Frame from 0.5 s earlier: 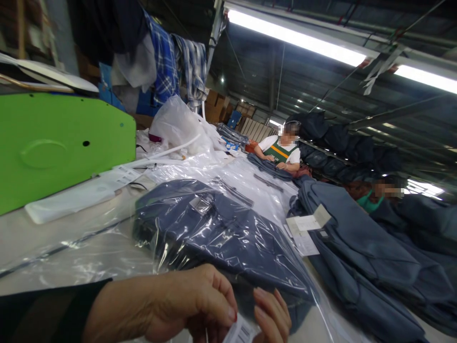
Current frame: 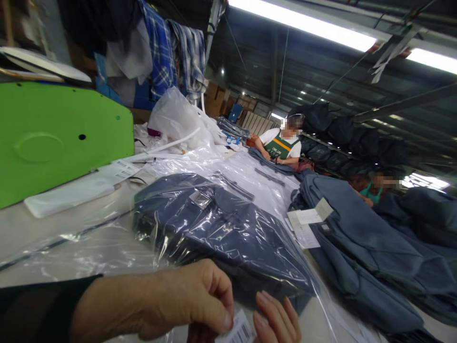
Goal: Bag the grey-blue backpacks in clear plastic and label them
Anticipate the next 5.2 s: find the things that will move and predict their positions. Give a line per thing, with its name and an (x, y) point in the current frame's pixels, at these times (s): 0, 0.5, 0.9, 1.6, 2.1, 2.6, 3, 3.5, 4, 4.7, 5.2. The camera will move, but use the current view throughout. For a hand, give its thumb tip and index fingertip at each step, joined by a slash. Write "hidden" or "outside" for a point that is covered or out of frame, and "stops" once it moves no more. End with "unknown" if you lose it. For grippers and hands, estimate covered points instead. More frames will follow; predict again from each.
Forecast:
grey-blue backpack: (221, 238) (221, 238) (221, 238) (225, 235) (221, 223) (206, 221) stops
clear plastic bag: (211, 243) (211, 243) (211, 243) (215, 239) (215, 224) (201, 224) stops
small white barcode label: (238, 331) (228, 325) (225, 317) (211, 289) (231, 228) (241, 197) (239, 206) (237, 210) (235, 212) stops
left hand: (228, 334)/(230, 328) (221, 315)/(224, 316) (218, 307)/(219, 309) (208, 278)/(205, 287) (220, 242)/(220, 250) (243, 236)/(246, 226) (235, 248)/(243, 243) (235, 251)/(243, 246) (235, 249)/(242, 245) (237, 247)/(242, 244) (238, 251)/(245, 243)
right hand: (258, 337)/(247, 324) (233, 341)/(243, 322) (229, 324)/(238, 314) (227, 278)/(223, 273) (228, 251)/(224, 252) (246, 195)/(247, 200) (242, 204)/(242, 209) (240, 208)/(241, 212) (238, 210)/(239, 214) (238, 214)/(238, 213) (231, 219)/(228, 218)

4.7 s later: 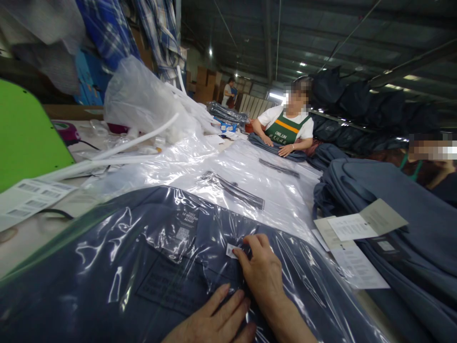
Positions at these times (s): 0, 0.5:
left hand: (244, 336)/(253, 325) outside/(259, 325)
right hand: (240, 248)/(240, 247) (228, 272)/(224, 260)

